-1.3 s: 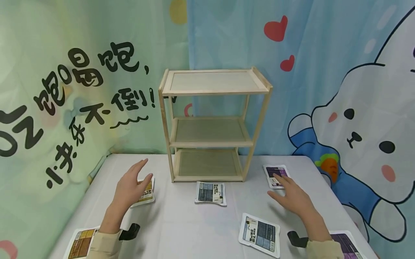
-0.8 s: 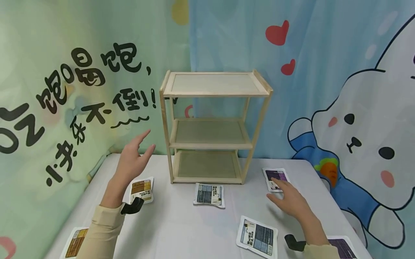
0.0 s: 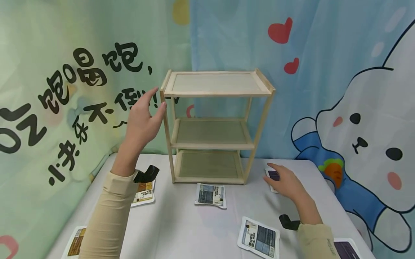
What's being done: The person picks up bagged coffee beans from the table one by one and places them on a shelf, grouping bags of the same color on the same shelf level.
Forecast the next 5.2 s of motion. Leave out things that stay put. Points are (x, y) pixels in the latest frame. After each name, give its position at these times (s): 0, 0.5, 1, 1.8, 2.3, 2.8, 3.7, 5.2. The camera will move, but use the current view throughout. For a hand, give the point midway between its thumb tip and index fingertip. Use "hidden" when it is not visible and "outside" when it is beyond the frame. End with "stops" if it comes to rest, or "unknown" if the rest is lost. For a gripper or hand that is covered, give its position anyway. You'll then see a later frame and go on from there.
purple-label coffee bag: (275, 178) (275, 178) (279, 179) (280, 180) (279, 181) (277, 177) (272, 167) (214, 70)
left hand: (179, 97) (183, 80) (182, 85) (183, 88) stops
right hand: (275, 168) (275, 168) (281, 167) (287, 175) (285, 176) (283, 172) (279, 161) (222, 73)

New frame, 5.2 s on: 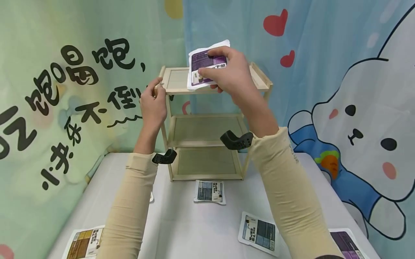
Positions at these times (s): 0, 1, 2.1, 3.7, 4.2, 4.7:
purple-label coffee bag: (209, 65) (180, 70) (182, 80) stops
purple-label coffee bag: (344, 245) (344, 245) (344, 245) (344, 245) (334, 235) (326, 229)
right hand: (217, 68) (194, 69) (210, 70) (352, 204) unknown

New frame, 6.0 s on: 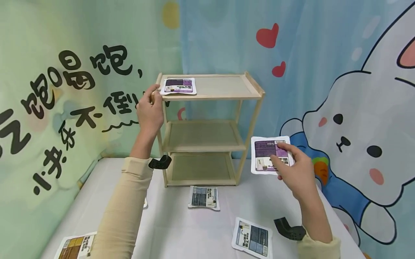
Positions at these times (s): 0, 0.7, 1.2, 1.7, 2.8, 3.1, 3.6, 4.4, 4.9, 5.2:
purple-label coffee bag: (271, 155) (246, 104) (232, 75) (223, 70) (227, 86) stops
right hand: (284, 147) (260, 98) (246, 72) (239, 67) (248, 78) (245, 80) (240, 119) (227, 180) (221, 184) (218, 187)

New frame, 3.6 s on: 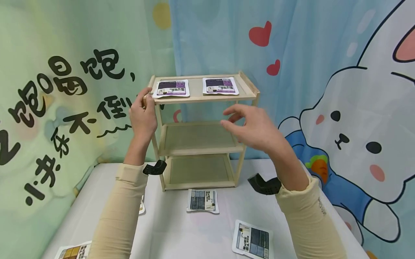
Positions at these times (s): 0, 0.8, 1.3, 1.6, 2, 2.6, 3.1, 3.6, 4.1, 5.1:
gray-blue-label coffee bag: (203, 201) (203, 201) (203, 201) (203, 200) (201, 205) (195, 198) (195, 187) (188, 159) (183, 136) (175, 131)
right hand: (234, 120) (225, 182) (219, 186) (216, 189) (214, 196) (210, 189) (210, 177) (205, 152) (200, 131) (193, 126)

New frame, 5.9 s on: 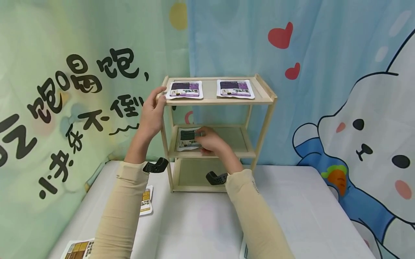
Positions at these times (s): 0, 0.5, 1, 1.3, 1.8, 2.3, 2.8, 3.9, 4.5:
gray-blue-label coffee bag: (244, 250) (244, 250) (244, 250) (244, 250) (244, 250) (265, 252) (258, 238) (237, 218) (233, 209)
right hand: (210, 133) (220, 142) (241, 172) (252, 193) (265, 222) (269, 238) (268, 225) (251, 210) (243, 203)

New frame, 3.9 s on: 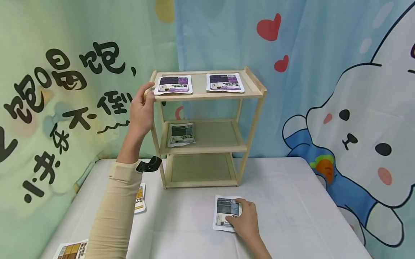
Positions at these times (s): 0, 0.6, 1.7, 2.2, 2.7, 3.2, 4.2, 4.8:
gray-blue-label coffee bag: (228, 213) (221, 205) (224, 152) (224, 135) (222, 128) (220, 129) (219, 132) (222, 134)
right hand: (244, 203) (236, 196) (238, 147) (238, 130) (237, 123) (234, 124) (238, 126) (242, 132)

